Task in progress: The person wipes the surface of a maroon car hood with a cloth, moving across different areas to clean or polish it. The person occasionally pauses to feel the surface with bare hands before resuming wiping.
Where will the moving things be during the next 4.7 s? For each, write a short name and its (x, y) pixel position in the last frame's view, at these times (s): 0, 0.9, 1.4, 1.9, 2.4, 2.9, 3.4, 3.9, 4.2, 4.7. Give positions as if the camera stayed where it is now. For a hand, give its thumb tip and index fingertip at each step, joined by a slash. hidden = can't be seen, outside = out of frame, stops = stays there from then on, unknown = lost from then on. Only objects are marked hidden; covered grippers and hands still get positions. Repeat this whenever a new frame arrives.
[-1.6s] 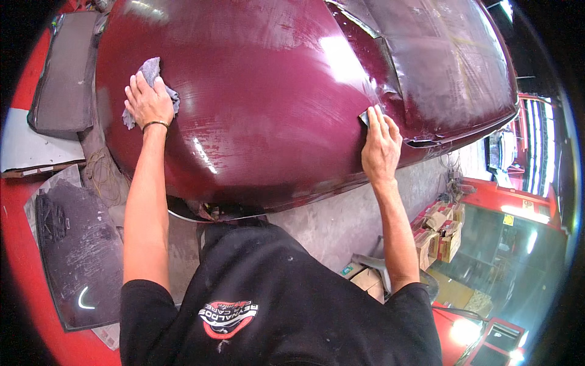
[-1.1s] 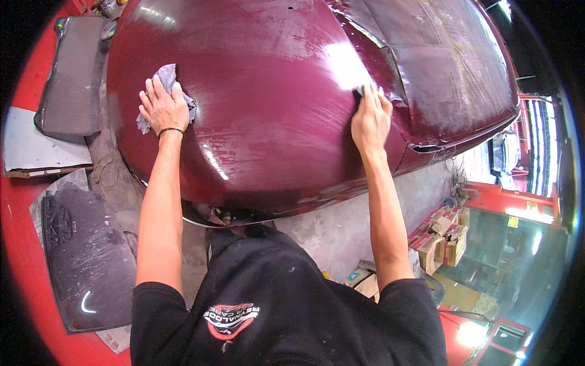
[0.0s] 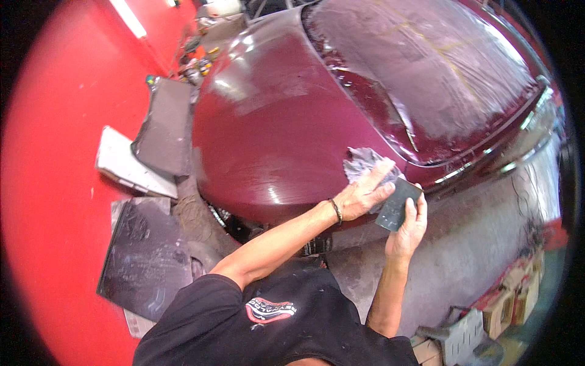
grey wiping cloth: (367, 169) (297, 167) (232, 178) (397, 174) (285, 100) (219, 110) (211, 111) (308, 87) (263, 75) (212, 98)
dark sanding block: (398, 205) (202, 262) (165, 267) (158, 254) (152, 242) (147, 199) (162, 154) (165, 133) (167, 122) (170, 105)
left hand: (390, 190)/(390, 166) (208, 343)/(207, 347) (163, 263)/(168, 268) (170, 304)/(170, 310) (152, 240)/(152, 244) (146, 197)/(147, 200) (160, 154)/(164, 154) (131, 197)/(130, 203) (133, 177)/(131, 183) (170, 104)/(174, 105)
right hand: (410, 199)/(415, 186) (286, 160)/(305, 135) (229, 175)/(233, 159) (398, 153)/(425, 156) (272, 92)/(293, 78) (209, 115)/(220, 97) (203, 116)/(208, 103) (307, 68)/(328, 67) (259, 66)/(274, 56) (205, 106)/(210, 94)

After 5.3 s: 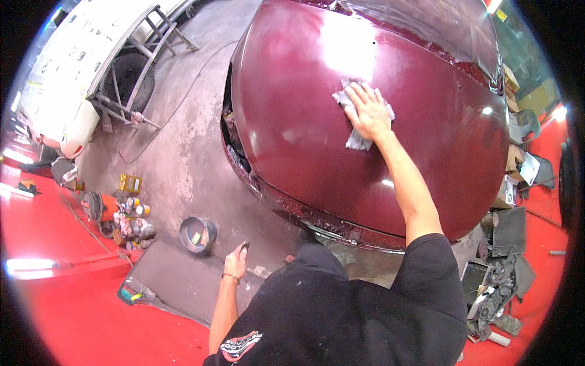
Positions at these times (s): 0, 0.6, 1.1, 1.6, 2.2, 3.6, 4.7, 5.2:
grey wiping cloth: (362, 114) (387, 59) (393, 58) (293, 24) (269, 49) (413, 187) (428, 223) (420, 205)
dark sanding block: (244, 248) (202, 279) hidden hidden (201, 311) (213, 294) (210, 257) (213, 271)
left hand: (245, 249)/(245, 242) (200, 270)/(198, 276) (212, 296)/(210, 299) (199, 287)/(199, 291) (202, 302)/(201, 303) (214, 291)/(212, 297) (215, 247)/(213, 247) (220, 268)/(216, 267)
right hand: (348, 108)/(350, 88) (380, 45)/(391, 36) (382, 44)/(399, 38) (274, 20)/(289, 5) (252, 51)/(255, 45) (413, 168)/(432, 165) (428, 217)/(444, 209) (418, 193)/(437, 188)

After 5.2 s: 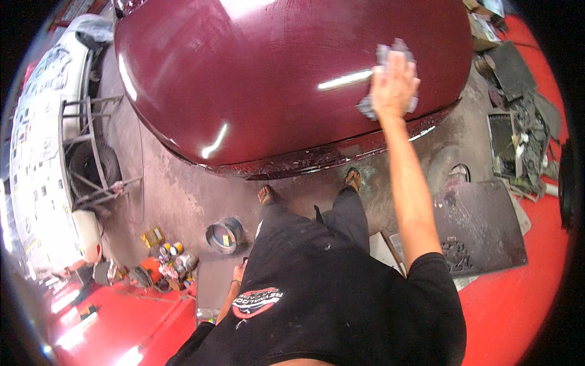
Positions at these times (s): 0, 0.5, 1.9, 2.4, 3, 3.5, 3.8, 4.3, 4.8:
grey wiping cloth: (386, 81) (216, 105) (218, 39) (214, 39) stops
dark sanding block: (244, 264) (175, 162) (347, 123) (316, 119) (305, 106) (301, 90) (308, 106) (294, 118) (279, 119)
left hand: (247, 257)/(245, 258) (167, 163)/(173, 157) (252, 50)/(239, 24) (251, 52)/(238, 27) (247, 52)/(234, 26) (248, 52)/(235, 26) (247, 52)/(234, 27) stops
right hand: (375, 69)/(392, 51) (195, 121)/(209, 95) (330, 111)/(359, 110) (305, 108)/(334, 105) (296, 99)/(320, 86) (292, 83)/(316, 69) (299, 98)/(326, 88) (281, 108)/(305, 93) (263, 114)/(285, 97)

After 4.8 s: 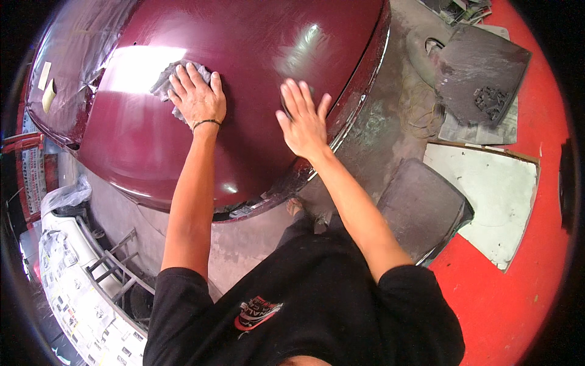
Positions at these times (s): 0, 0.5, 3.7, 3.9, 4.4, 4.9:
dark sanding block: (294, 101) (317, 100) (314, 74) (298, 111) (312, 85) (316, 63)
right hand: (278, 108)/(284, 80) (299, 101)/(312, 77) (299, 84)/(310, 61) (285, 118)/(291, 91) (296, 94)/(301, 69) (299, 71)/(310, 49)

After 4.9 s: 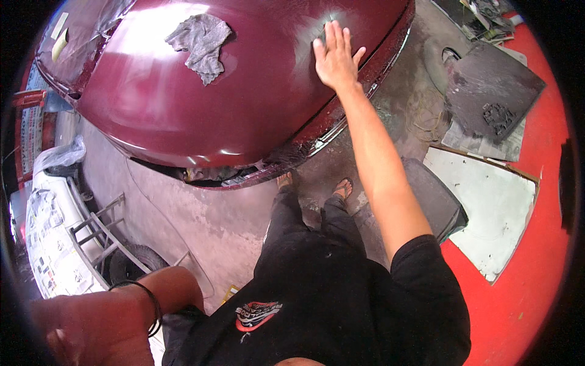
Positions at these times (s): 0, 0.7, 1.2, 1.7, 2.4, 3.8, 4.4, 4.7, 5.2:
grey wiping cloth: (201, 43) (218, 30) (236, 49) (217, 5) (237, 51) (225, 27) (207, 25) (200, 19) (208, 16)
dark sanding block: (331, 42) (323, 79) (303, 254) (305, 241) (301, 261) (361, 24) (344, 3) outside (301, 24)
right hand: (314, 46)/(327, 28) (309, 75)/(326, 59) (311, 258)/(313, 252) (298, 241)/(306, 243) (308, 263)/(309, 260) (349, 25)/(355, 10) (316, 36)/(312, 14) (335, 3)/outside outside/(289, 7)

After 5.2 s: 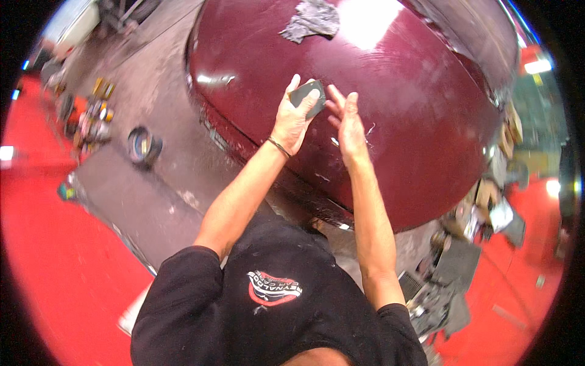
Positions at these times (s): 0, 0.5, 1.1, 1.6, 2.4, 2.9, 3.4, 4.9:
dark sanding block: (308, 98) (327, 141) (296, 110) (296, 111) (318, 143) (300, 141) (297, 146) (286, 89)
left hand: (311, 90)/(300, 77) (348, 148)/(334, 123) (321, 113)/(302, 93) (319, 106)/(293, 92) (337, 141)/(315, 124) (322, 138)/(299, 124) (317, 143)/(293, 131) (309, 85)/(285, 70)
right hand: (355, 96)/(330, 89) (377, 99)/(386, 79) (374, 96)/(383, 77) (366, 99)/(376, 74) (375, 101)/(385, 78) (375, 100)/(384, 76) unknown

